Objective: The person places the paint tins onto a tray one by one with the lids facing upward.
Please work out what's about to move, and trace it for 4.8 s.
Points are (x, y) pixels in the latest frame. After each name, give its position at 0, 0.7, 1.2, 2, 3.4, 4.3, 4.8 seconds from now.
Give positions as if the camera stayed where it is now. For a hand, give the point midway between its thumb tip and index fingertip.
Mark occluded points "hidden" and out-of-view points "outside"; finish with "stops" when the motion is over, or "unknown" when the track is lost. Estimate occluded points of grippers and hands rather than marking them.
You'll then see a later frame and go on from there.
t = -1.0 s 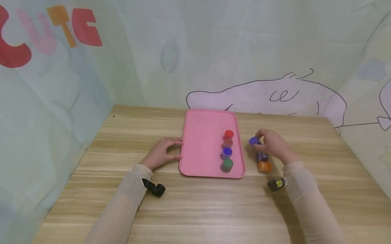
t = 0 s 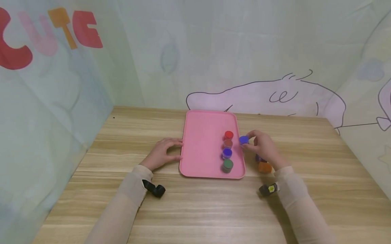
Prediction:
blue paint tin: (244, 142) (237, 143) stops
right hand: (236, 142) (230, 142) (229, 142) (229, 143) (234, 143) (242, 147) (248, 151)

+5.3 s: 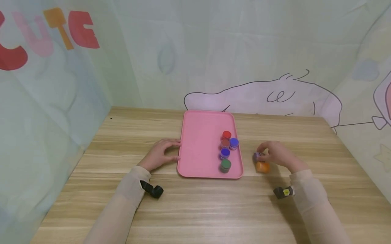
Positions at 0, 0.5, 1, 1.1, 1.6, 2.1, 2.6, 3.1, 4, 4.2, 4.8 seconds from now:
purple paint tin: (258, 157) (258, 156) (258, 156) (258, 156) (256, 152) (252, 148) (246, 148) (242, 149) (236, 151) stops
right hand: (249, 155) (247, 157) (249, 156) (249, 156) (246, 152) (242, 147) (238, 147) (234, 148) (229, 150) stops

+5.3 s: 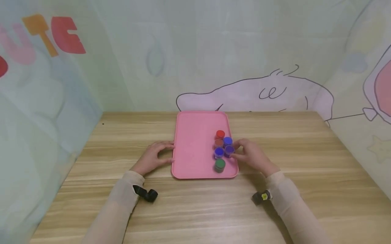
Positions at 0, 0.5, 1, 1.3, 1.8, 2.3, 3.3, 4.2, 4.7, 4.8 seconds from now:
orange paint tin: (256, 165) (256, 165) (256, 165) (255, 163) (255, 162) (254, 161) (247, 156) (242, 156) stops
right hand: (223, 152) (231, 154) (244, 157) (246, 161) (245, 163) (245, 161) (238, 156) (234, 156) stops

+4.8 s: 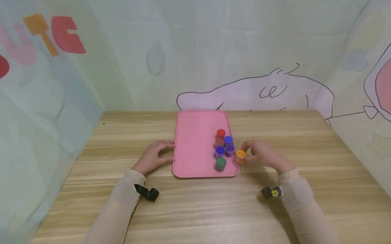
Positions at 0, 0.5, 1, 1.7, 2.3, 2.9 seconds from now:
orange paint tin: (241, 157) (234, 158) (232, 160) stops
right hand: (232, 156) (227, 158) (226, 160) stops

